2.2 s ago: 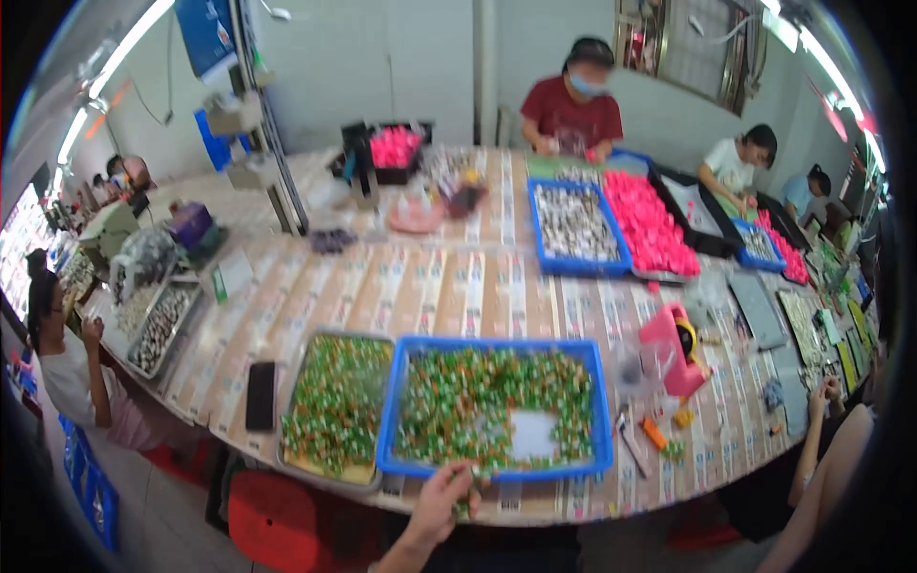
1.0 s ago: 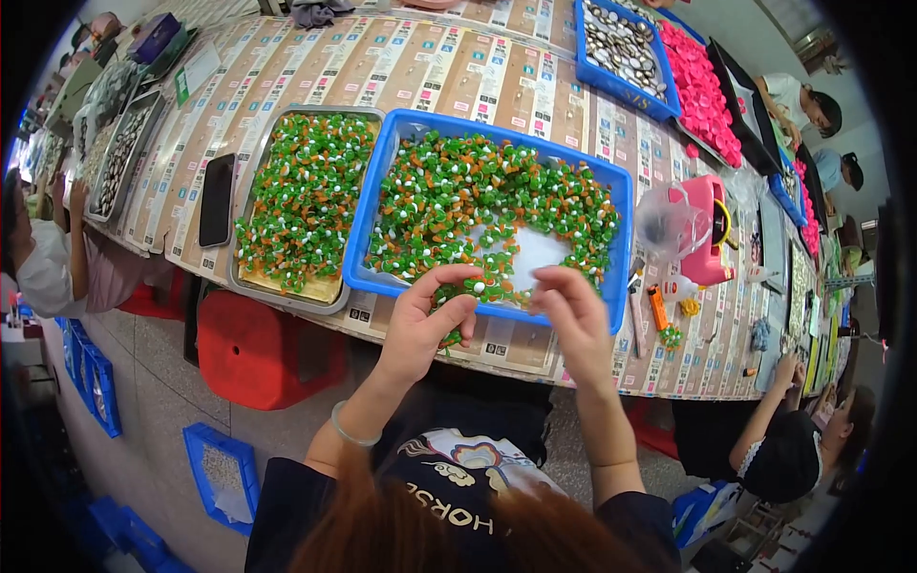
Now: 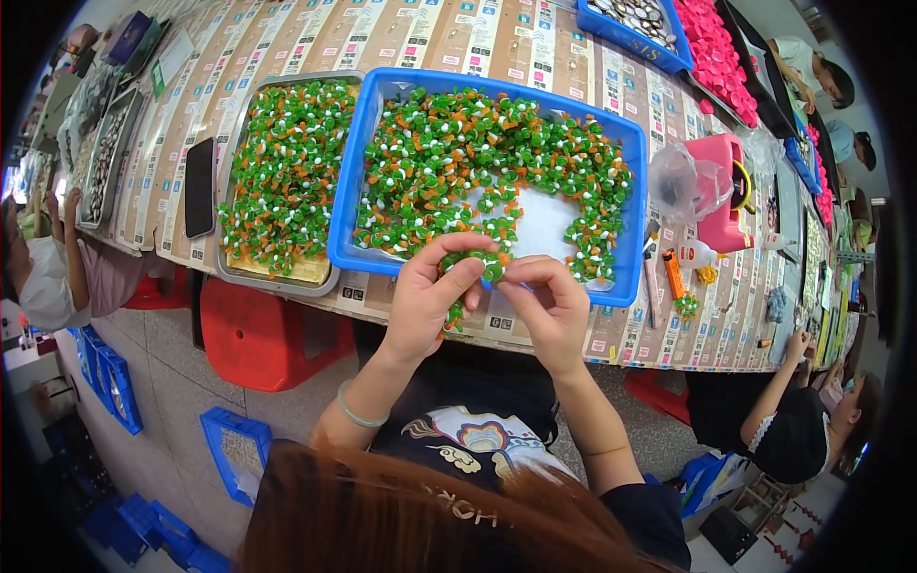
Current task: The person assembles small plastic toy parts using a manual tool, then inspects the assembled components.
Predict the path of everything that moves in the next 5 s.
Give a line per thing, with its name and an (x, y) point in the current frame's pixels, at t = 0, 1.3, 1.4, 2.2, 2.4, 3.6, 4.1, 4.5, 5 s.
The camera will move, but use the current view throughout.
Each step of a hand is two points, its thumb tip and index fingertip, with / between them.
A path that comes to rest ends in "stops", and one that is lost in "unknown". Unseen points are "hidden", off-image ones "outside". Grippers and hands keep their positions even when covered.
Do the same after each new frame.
small green, orange and white toy: hidden hidden hidden (513, 308) (514, 308) (445, 291) (461, 291) (457, 316) (454, 311)
small green, orange and white toy: hidden hidden hidden hidden hidden hidden (509, 294) (506, 318) (505, 308)
left hand: (480, 261)/(490, 241) (273, 215)/(260, 172) (275, 219)/(263, 176) (501, 330)/(507, 289) (497, 331)/(506, 289) (434, 271)/(456, 256) (494, 302)/(499, 258) (501, 334)/(506, 302) (495, 327)/(497, 286)
right hand: (510, 289)/(513, 276) (441, 257)/(434, 228) (443, 255)/(437, 225) (511, 324)/(546, 285) (542, 326)/(546, 291) (544, 247)/(535, 227) (531, 300)/(503, 290) (530, 313)/(500, 304) (546, 303)/(505, 292)

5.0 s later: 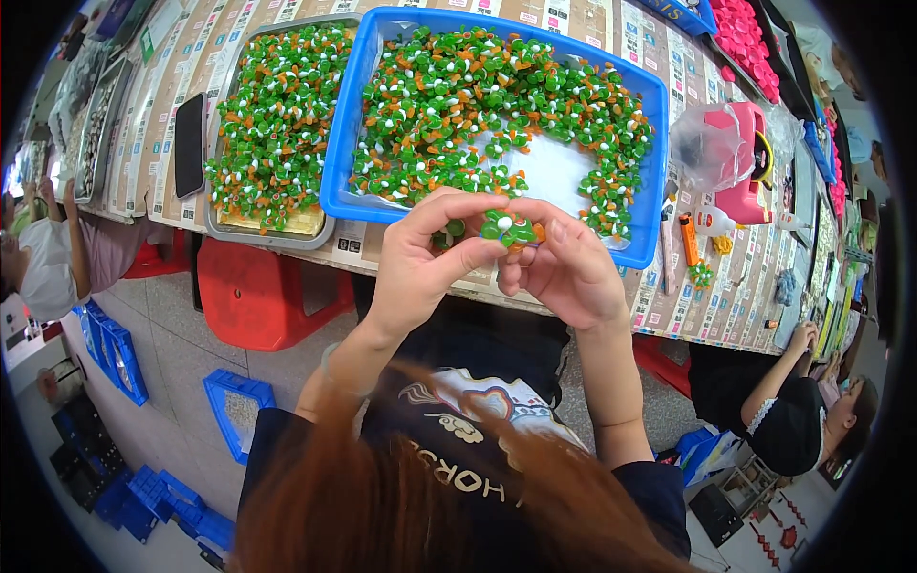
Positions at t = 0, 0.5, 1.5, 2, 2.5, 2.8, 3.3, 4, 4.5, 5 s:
small green, orange and white toy: hidden hidden hidden (513, 206) (466, 215) (518, 233) (528, 227) (545, 235) (461, 200) hidden
bunch of green, orange and white toy parts: hidden hidden (367, 301) (412, 283) (428, 259) (438, 244) (449, 242) (469, 249) (442, 231) (424, 219)
left hand: (497, 252)/(499, 204) (485, 244)/(498, 186) (349, 223)/(402, 214) (433, 232)/(450, 227) (445, 226)/(449, 190) (498, 250)/(506, 206) (506, 250)/(513, 201) (519, 254)/(530, 213) (449, 204)/(474, 163) (401, 189)/(424, 167)
right hand: (557, 224)/(509, 211) (519, 254)/(530, 201) (521, 217)/(503, 185) (540, 205)/(529, 179) (482, 233)/(496, 183) (533, 258)/(539, 222) (567, 249)/(568, 220) (561, 253)/(566, 229) (582, 198)/(599, 173) (544, 184)/(537, 171)

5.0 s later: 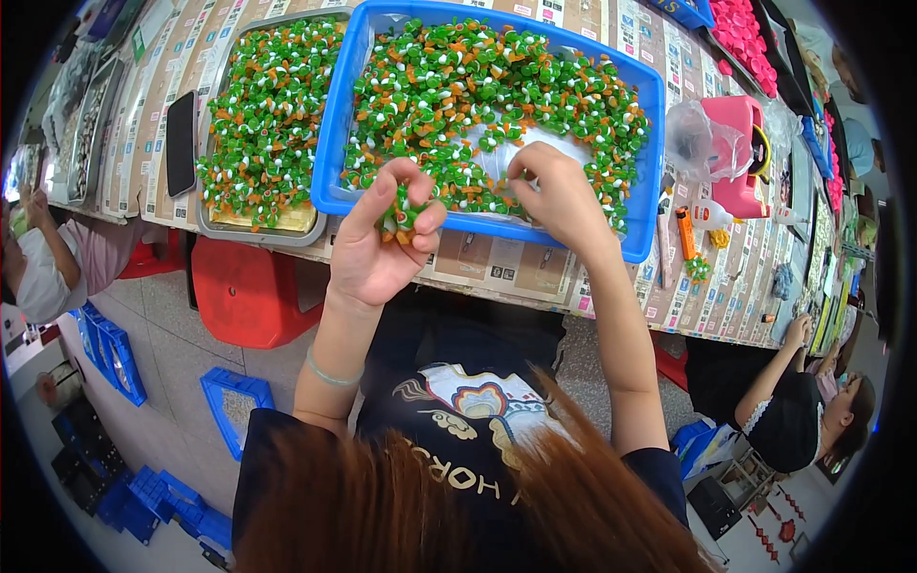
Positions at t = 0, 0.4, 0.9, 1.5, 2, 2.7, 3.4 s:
small green, orange and white toy: hidden hidden (528, 167) (525, 222) (528, 234) (526, 226) hidden
bunch of green, orange and white toy parts: (400, 218) (392, 210) (416, 228) (467, 240) (462, 243) (505, 245) (488, 220)
left hand: (377, 188)/(400, 165) (378, 178)/(409, 125) (431, 187)/(441, 171) (520, 245)/(519, 196) (510, 264)/(517, 218) (514, 223)/(537, 184) (469, 182)/(503, 176)
right hand: (525, 183)/(518, 170) (507, 181)/(497, 156) (545, 169)/(532, 150) (563, 227)/(557, 208) (567, 247)/(562, 229) (540, 271)/(559, 258) (606, 175)/(605, 166)

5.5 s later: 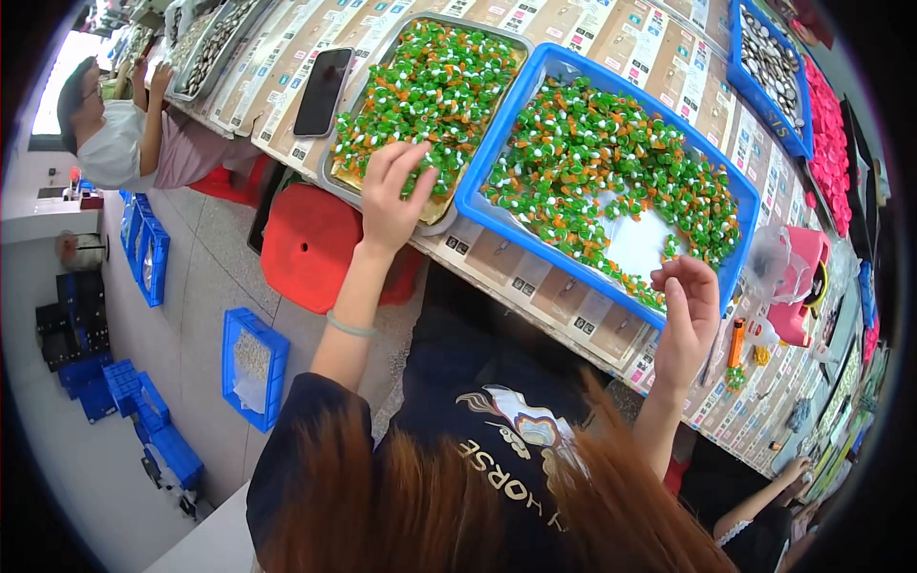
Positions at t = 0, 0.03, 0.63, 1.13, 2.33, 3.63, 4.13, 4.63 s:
small green, orange and white toy: hidden hidden hidden (614, 247) (645, 293) hidden hidden hidden
small green, orange and white toy: hidden hidden hidden hidden hidden (634, 247) (638, 279) (641, 284)
left hand: (435, 174)/(425, 146) (432, 175)/(421, 148) (421, 177)/(416, 146) (588, 248)/(597, 219) (634, 302)/(649, 273) (597, 232)/(608, 228) (630, 290)/(631, 268) (627, 295)/(640, 267)
right hand: (671, 284)/(681, 259) (671, 281)/(680, 255) (571, 241)/(570, 221) (636, 251)/(618, 235) (666, 315)/(657, 298) (639, 254)/(638, 246) (649, 291)/(658, 267) (657, 302)/(659, 286)

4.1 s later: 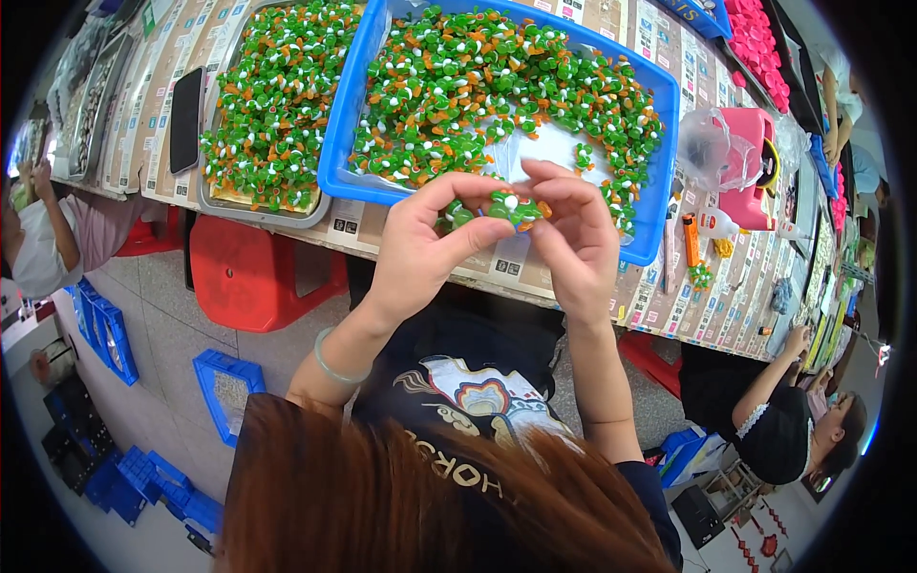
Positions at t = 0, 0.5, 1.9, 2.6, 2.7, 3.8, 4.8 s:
small green, orange and white toy: hidden hidden hidden hidden hidden (532, 158) (518, 212)
bunch of green, orange and white toy parts: (456, 216) (455, 224) (474, 230) (455, 223) (454, 222) (423, 204) (468, 205)
left hand: (506, 228)/(502, 197) (503, 235)/(510, 193) (522, 240)/(528, 198) (507, 235)/(516, 194) (505, 233)/(515, 193) (433, 170)/(453, 160) (494, 210)/(509, 167)
right hand: (536, 221)/(539, 185) (551, 232)/(549, 210) (537, 200)/(536, 185) (552, 231)/(555, 215) (549, 233)/(551, 216) (543, 181)/(534, 162) (536, 239)/(545, 219)

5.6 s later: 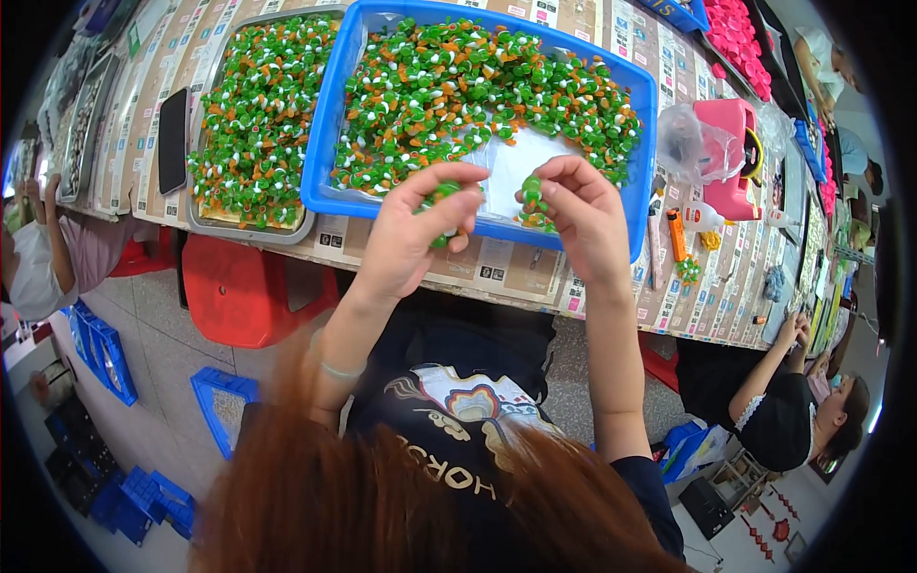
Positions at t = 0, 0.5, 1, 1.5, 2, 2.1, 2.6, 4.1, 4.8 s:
small green, orange and white toy: (533, 193) (493, 218) (498, 230) (496, 223) hidden hidden hidden hidden hidden
bunch of green, orange and white toy parts: (441, 212) (436, 232) (437, 242) (453, 243) (454, 216) (450, 215) (453, 220) (435, 234) (428, 204)
small green, orange and white toy: hidden hidden hidden hidden hidden (599, 139) (559, 175) (506, 219) hidden
left hand: (467, 196)/(478, 180) (484, 235)/(487, 203) (482, 249)/(490, 208) (477, 226)/(493, 184) (425, 165)/(461, 163) (422, 163)/(458, 165) (489, 203)/(489, 194) (476, 240)/(490, 198) (399, 162)/(435, 151)
right hand: (547, 181)/(540, 171) (523, 219)/(507, 202) (526, 232)/(513, 209) (513, 255)/(535, 213) (598, 136)/(611, 120) (596, 142)/(606, 120) (570, 180)/(557, 152) (522, 244)/(531, 214) (577, 156)/(590, 145)

